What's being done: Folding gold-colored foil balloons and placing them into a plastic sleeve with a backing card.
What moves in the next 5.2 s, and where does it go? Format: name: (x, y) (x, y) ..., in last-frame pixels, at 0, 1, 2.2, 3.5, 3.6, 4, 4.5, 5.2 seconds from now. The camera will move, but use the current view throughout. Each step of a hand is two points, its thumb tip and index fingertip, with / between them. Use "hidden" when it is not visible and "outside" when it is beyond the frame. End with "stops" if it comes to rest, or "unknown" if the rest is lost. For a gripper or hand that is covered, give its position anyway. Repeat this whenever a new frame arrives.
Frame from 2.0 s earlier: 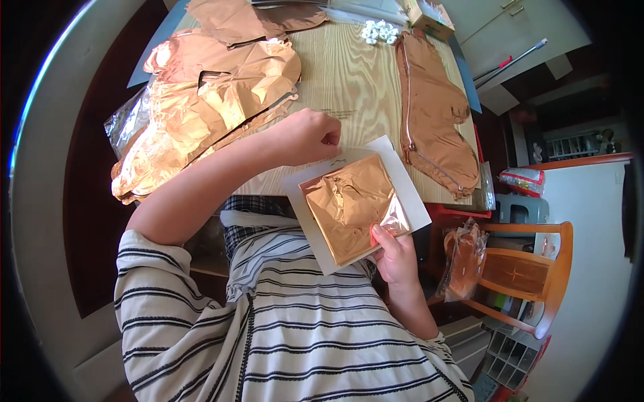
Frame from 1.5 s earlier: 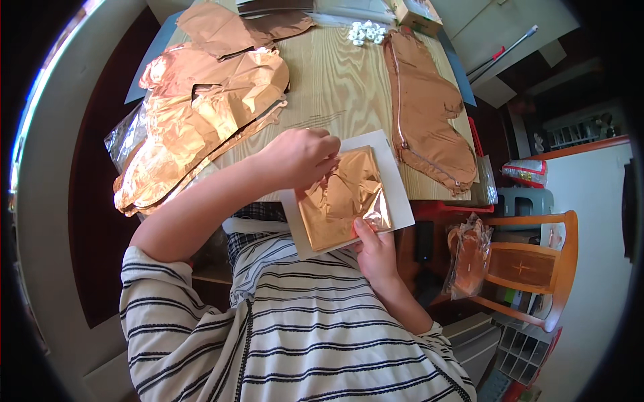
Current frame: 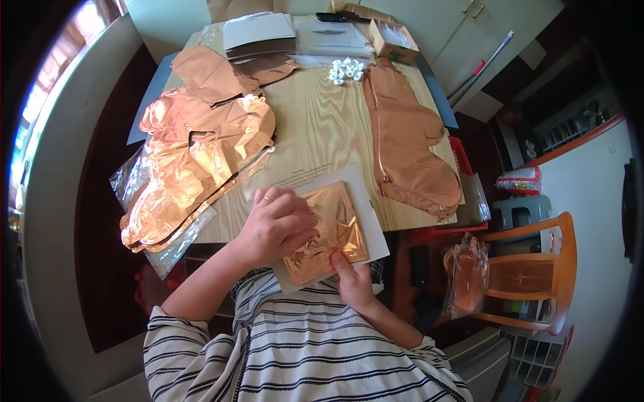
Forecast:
folded gold foil balloon with backing card: (324, 231) (312, 279) (308, 237) (316, 216) (315, 215) (319, 212) (321, 213) (322, 224)
clear plastic sleeve with warning text: (312, 181) (314, 267) (308, 234) (316, 214) (315, 213) (319, 210) (323, 212) (323, 222)
left hand: (305, 228)/(306, 213) (278, 270)/(289, 254) (284, 284)/(250, 233) (302, 260)/(298, 217) (293, 260)/(294, 223) (297, 256)/(288, 219) (316, 207)/(307, 174) (318, 171)/(311, 173)
right hand: (336, 255)/(331, 245) (380, 243)/(366, 232) (344, 282)/(359, 242) (342, 257)/(332, 252) (338, 256)/(328, 251) (339, 251)/(332, 252) (334, 254)/(326, 255) (338, 264)/(326, 262)

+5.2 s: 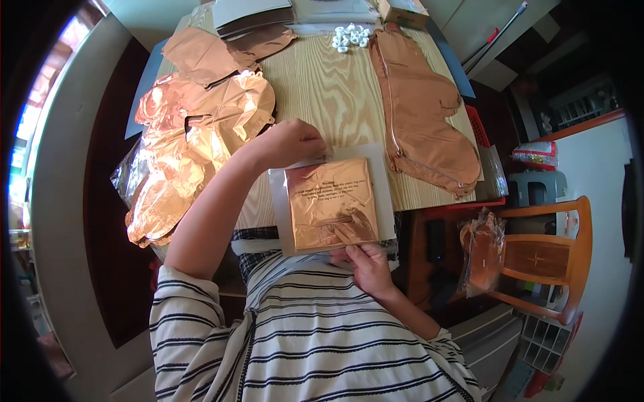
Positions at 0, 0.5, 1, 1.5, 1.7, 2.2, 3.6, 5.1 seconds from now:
folded gold foil balloon with backing card: (331, 204) (329, 205) (329, 205) (329, 197) (322, 192) (319, 186) (320, 173) (315, 173)
clear plastic sleeve with warning text: (331, 201) (329, 202) (329, 202) (329, 194) (322, 189) (320, 184) (320, 171) (317, 171)
left hand: (323, 147)/(316, 149) (322, 151)/(319, 152) (327, 151)/(320, 151) (318, 225)/(317, 182) (303, 240)/(309, 201) (294, 232)/(305, 200) (327, 226)/(338, 190) (319, 215)/(321, 206)
right hand: (349, 245)/(336, 243) (348, 247)/(336, 245) (348, 245)/(337, 241) (345, 238)/(334, 234) (348, 237)/(334, 234) (362, 219)/(355, 224) (309, 39)/(311, 43) (367, 219)/(372, 189)

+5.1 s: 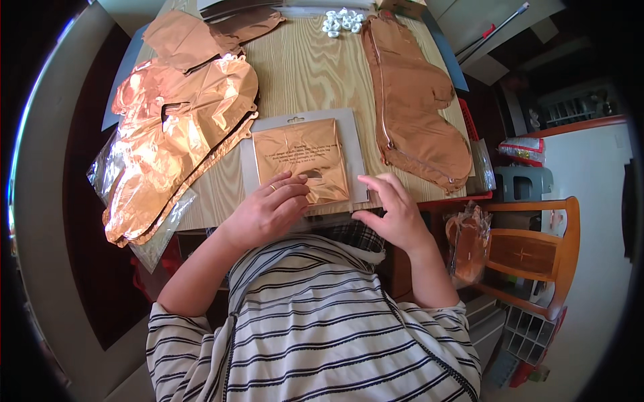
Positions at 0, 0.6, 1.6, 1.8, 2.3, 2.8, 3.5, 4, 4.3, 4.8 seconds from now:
folded gold foil balloon with backing card: (300, 164) (300, 164) (298, 149) stops
clear plastic sleeve with warning text: (302, 162) (302, 163) (301, 148) stops
thin clear straw: (360, 161) (359, 150) stops
left hand: (303, 209)/(306, 199) (304, 208)/(307, 200) (318, 202)/(340, 189) (318, 206)/(339, 193) stops
right hand: (354, 213)/(361, 182) (359, 202)/(355, 179) (367, 208)/(369, 194) (368, 211)/(375, 204) (369, 210)/(375, 206) (372, 216)/(377, 213) (371, 210)/(377, 204) (366, 230)/(371, 227) (370, 211)/(375, 205) (362, 236)/(366, 230)

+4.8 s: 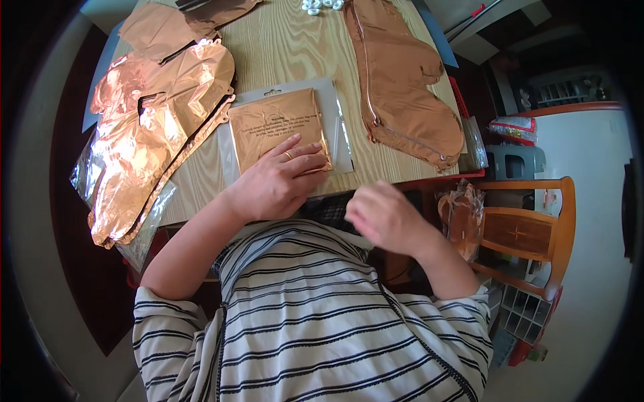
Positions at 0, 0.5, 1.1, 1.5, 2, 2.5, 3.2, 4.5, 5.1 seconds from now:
folded gold foil balloon with backing card: (280, 134) (279, 136) (276, 135) (278, 139) (280, 140) (287, 141) (283, 143) (288, 162) (281, 157)
clear plastic sleeve with warning text: (283, 133) (282, 135) (279, 134) (279, 139) (281, 140) (288, 141) (284, 143) (289, 160) (283, 155)
thin clear straw: (340, 128) (340, 128) (340, 128) (340, 128) (340, 128) (340, 128) (340, 128) (347, 157) (342, 158)
adhesive liner strip: hidden hidden (326, 179) (301, 207) (229, 226) hidden hidden hidden hidden
left hand: (302, 191)/(325, 177) (303, 190)/(324, 178) (313, 195)/(317, 179) (265, 235)/(259, 218) (202, 244)/(202, 240) (169, 265)/(170, 258) (200, 247)/(199, 243) (253, 215)/(251, 211) (259, 210)/(263, 181)
right hand: (350, 219)/(355, 213) (358, 194)/(361, 193) (333, 189)/(339, 184) (330, 190)/(338, 186) (334, 195)/(340, 186) (340, 175)/(337, 152) (338, 185)/(333, 159) (344, 201)/(350, 192) (340, 188)/(361, 162)

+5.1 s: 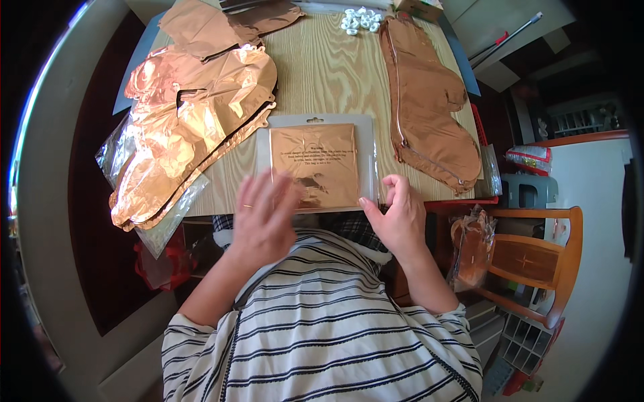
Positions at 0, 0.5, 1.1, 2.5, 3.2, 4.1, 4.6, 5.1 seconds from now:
folded gold foil balloon with backing card: (314, 166) (320, 186) (544, 160) hidden hidden hidden hidden hidden
clear plastic sleeve with warning text: (316, 164) (322, 184) (544, 158) hidden hidden hidden hidden hidden
thin clear straw: (372, 173) (376, 199) (514, 137) hidden hidden hidden hidden hidden
left hand: (288, 213)/(296, 186) (293, 218)/(307, 196) (312, 233)/(326, 221) (255, 254)/(264, 240) (268, 257)/(275, 243) (263, 253)/(271, 238) (256, 245)/(263, 229) (242, 239)/(249, 228)
right hand: (365, 201)/(387, 179) (361, 232)/(378, 194) (541, 213)/(543, 206) (421, 293)/(427, 288) (425, 283)/(438, 275) (430, 289)/(446, 278) (413, 282)/(416, 282) (457, 226)/(458, 227)

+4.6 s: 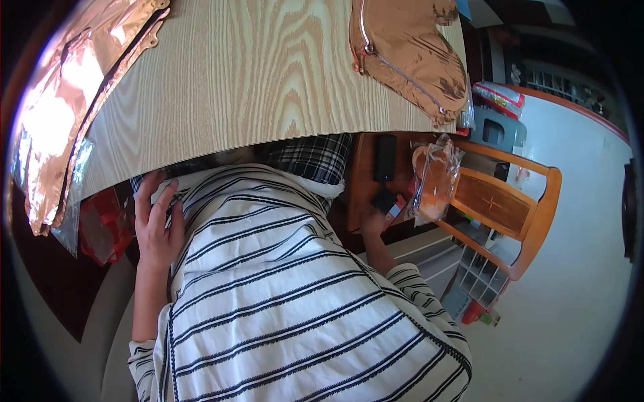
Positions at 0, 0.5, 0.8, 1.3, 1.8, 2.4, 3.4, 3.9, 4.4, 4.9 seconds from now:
gold letter A foil balloon: (70, 85) (70, 85) (70, 85) (70, 85) (70, 75) (61, 71) (134, 10) (180, 19) (197, 26) (181, 23)
left hand: (172, 202)/(174, 182) (151, 202)/(154, 188) (129, 222)/(133, 208) (64, 180)/(53, 163) (52, 181)/(49, 146) (43, 155)/(34, 126) (243, 149)/(222, 137) (121, 86)/(119, 43) (129, 14)/outside unknown
right hand: (366, 212)/(369, 211) (436, 173)/(437, 175) (450, 108)/(448, 107) (215, 70)/(218, 61) (136, 87)/(122, 64) (85, 49)/(93, 49) (261, 22)/(259, 41) (308, 50)/(342, 64) (318, 83)/(335, 37) (312, 78)/(332, 34)

